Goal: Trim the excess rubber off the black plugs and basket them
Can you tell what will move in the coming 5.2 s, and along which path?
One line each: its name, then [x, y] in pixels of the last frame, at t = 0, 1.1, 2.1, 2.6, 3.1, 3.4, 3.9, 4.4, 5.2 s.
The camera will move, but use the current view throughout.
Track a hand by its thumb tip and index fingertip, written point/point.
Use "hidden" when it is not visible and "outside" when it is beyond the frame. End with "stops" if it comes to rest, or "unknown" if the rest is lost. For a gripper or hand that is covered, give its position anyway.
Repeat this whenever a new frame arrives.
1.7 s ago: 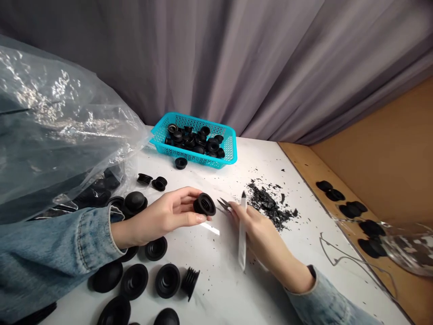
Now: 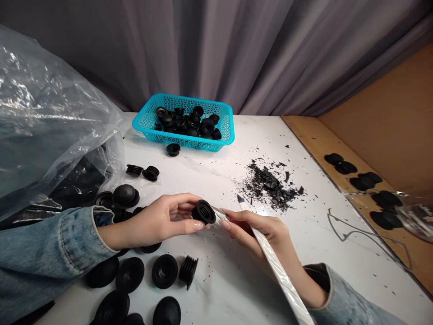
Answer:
white-wrapped craft knife: [274, 262] [268, 261] [264, 264] [263, 264] [260, 261] [257, 262] [271, 261] [240, 235] [219, 314]
pink thread snips: [230, 220] [229, 219] [232, 223] [231, 223] [228, 227] [226, 230] [236, 218] [220, 214] [220, 218]
black ribbed rubber plug: [204, 213] [203, 215] [204, 215] [204, 217] [202, 222] [201, 226] [197, 216] [192, 197] hidden
left hand: [205, 226]/[212, 210] [203, 228]/[212, 208] [203, 229]/[214, 212] [202, 230]/[218, 218] [196, 232]/[218, 227] [193, 234]/[215, 233] [188, 225]/[214, 204] [189, 207]/[205, 170] [184, 160]/[143, 188]
right hand: [224, 223]/[218, 218] [225, 226]/[219, 220] [227, 226]/[223, 218] [227, 226]/[221, 216] [225, 230]/[218, 220] [224, 234]/[216, 223] [231, 221]/[227, 215] [218, 219]/[216, 206] [191, 289]/[172, 285]

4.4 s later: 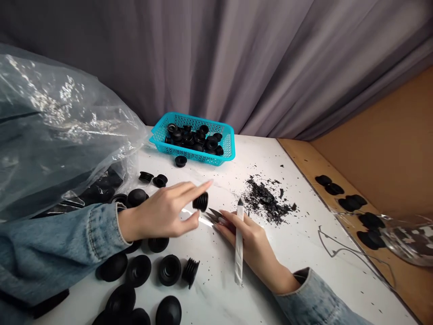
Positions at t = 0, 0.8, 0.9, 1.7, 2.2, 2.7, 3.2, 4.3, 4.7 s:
white-wrapped craft knife: [239, 240] [220, 303] [223, 299] [242, 219] [250, 221] [251, 215] [240, 201] [246, 214] [244, 214]
black ribbed rubber plug: [191, 273] [187, 279] [187, 273] [195, 211] [197, 205] [197, 207] [190, 209] stops
left hand: [197, 209]/[213, 180] [198, 170]/[163, 189] [199, 182]/[163, 200] [204, 233]/[190, 208] [204, 225]/[199, 194] [195, 213]/[200, 200] [189, 208]/[192, 207] stops
right hand: [221, 224]/[218, 213] [196, 282]/[180, 277] [196, 269]/[183, 265] [195, 202]/[201, 204] [193, 203]/[204, 215] [199, 202]/[205, 215] [196, 206]/[205, 214] [200, 198]/[204, 210] [198, 203]/[200, 218]

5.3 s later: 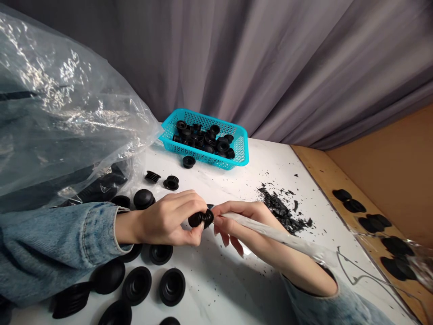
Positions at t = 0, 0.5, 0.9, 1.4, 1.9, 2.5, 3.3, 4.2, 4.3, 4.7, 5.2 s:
white-wrapped craft knife: [267, 231] [269, 232] [270, 230] [270, 234] [283, 221] [291, 233] [294, 237] [294, 217] [282, 203] [263, 202] [269, 199]
black ribbed rubber plug: [201, 218] [201, 218] [201, 218] [200, 219] [200, 218] [200, 218] [200, 219] [201, 215] [201, 215] [207, 215] [212, 210]
left hand: [199, 218]/[206, 220] [200, 217]/[206, 221] [199, 217]/[207, 221] [199, 218]/[205, 222] [199, 214]/[203, 218] [199, 216]/[203, 218] [198, 216]/[204, 218] [197, 214]/[202, 214] [197, 215]/[202, 212] [209, 223]/[211, 212] [212, 219]/[214, 204]
right hand: [213, 219]/[212, 230] [212, 219]/[211, 231] [212, 218]/[215, 236] [210, 219]/[211, 234] [229, 212]/[223, 212] [227, 223]/[238, 238] [224, 224]/[220, 228] [227, 202]/[236, 219] [229, 203]/[242, 219] [227, 205]/[242, 219] [230, 198]/[242, 211]

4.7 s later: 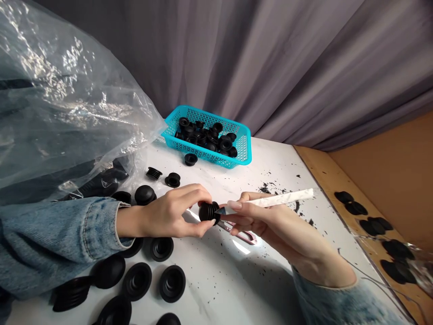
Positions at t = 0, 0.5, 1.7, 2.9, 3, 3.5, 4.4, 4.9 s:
white-wrapped craft knife: [267, 201] [273, 198] [302, 233] [270, 198] [266, 198] [290, 211] [276, 263] [289, 202]
black ribbed rubber plug: [209, 212] [214, 207] [214, 190] [208, 203] [207, 203] [203, 204] [202, 206] [205, 207]
left hand: [211, 220]/[212, 209] [215, 217]/[217, 202] [213, 201]/[216, 184] [205, 206]/[212, 197] [203, 204]/[210, 200] [202, 204]/[208, 205] [203, 205]/[206, 206] [204, 210]/[210, 205]
right hand: [230, 203]/[245, 217] [232, 196]/[244, 209] [228, 215]/[241, 228] [231, 193]/[246, 208] [228, 194]/[242, 207] [231, 202]/[247, 219] [224, 213]/[218, 224] [233, 191]/[241, 207]

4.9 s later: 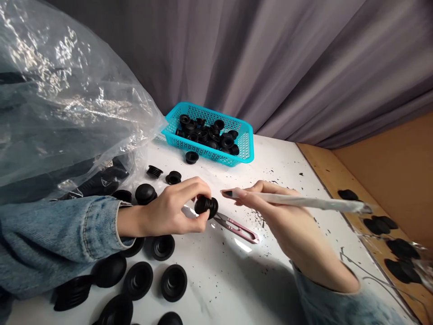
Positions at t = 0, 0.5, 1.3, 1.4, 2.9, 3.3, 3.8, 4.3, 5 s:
white-wrapped craft knife: [294, 201] [285, 199] [297, 200] [293, 200] [276, 213] [256, 229] [253, 239] [254, 241] [273, 267]
black ribbed rubber plug: [206, 207] [216, 201] [217, 200] [216, 200] [216, 201] [212, 198] hidden hidden hidden
black ribbed rubber plug: [174, 178] [174, 178] [174, 178] [174, 178] [174, 178] [174, 178] [174, 178] [177, 175] [214, 199]
left hand: [205, 209]/[212, 205] [216, 213]/[220, 191] [218, 209]/[218, 198] [217, 209]/[218, 199] [215, 199]/[220, 195] [207, 201]/[221, 190] [196, 141]/[206, 122] [178, 175]/[186, 176] [221, 198]/[220, 189]
right hand: [235, 191]/[244, 206] [238, 195]/[248, 209] [240, 194]/[251, 208] [239, 194]/[249, 208] [240, 185]/[243, 197] [228, 197]/[229, 206] [228, 203]/[229, 216] [229, 204]/[227, 215] [232, 217]/[228, 215]

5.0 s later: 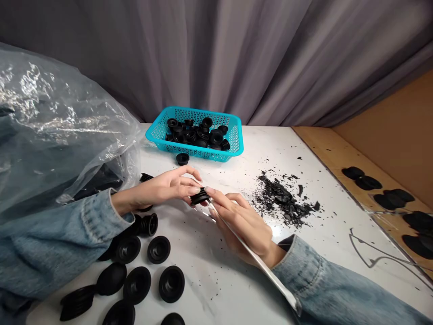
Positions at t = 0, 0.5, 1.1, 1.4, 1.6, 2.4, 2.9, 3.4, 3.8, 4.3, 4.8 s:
white-wrapped craft knife: [252, 254] [268, 230] [273, 227] [266, 221] [259, 220] [279, 243] [284, 280] [276, 270] [272, 224] [275, 233] [280, 263]
black ribbed rubber plug: [200, 196] [192, 206] [206, 218] [210, 219] [209, 220] [202, 228] [201, 228] [202, 237] [202, 227] [207, 211] [204, 204]
left hand: [202, 194]/[203, 186] [201, 221]/[208, 200] [210, 241]/[214, 216] [212, 234]/[215, 219] [210, 230]/[209, 220] [208, 231]/[207, 227] [207, 231]/[203, 228] [209, 238]/[207, 234] [208, 231]/[206, 226] [210, 241]/[208, 201] [207, 215]/[213, 199]
right hand: [216, 211]/[205, 209] [223, 217]/[225, 232] [230, 215]/[235, 232] [231, 213]/[240, 227] [230, 214]/[239, 227] [224, 229]/[230, 244] [226, 237]/[216, 244] [229, 227]/[219, 230] [228, 216]/[234, 231] [227, 222]/[231, 234] [229, 234]/[225, 241]

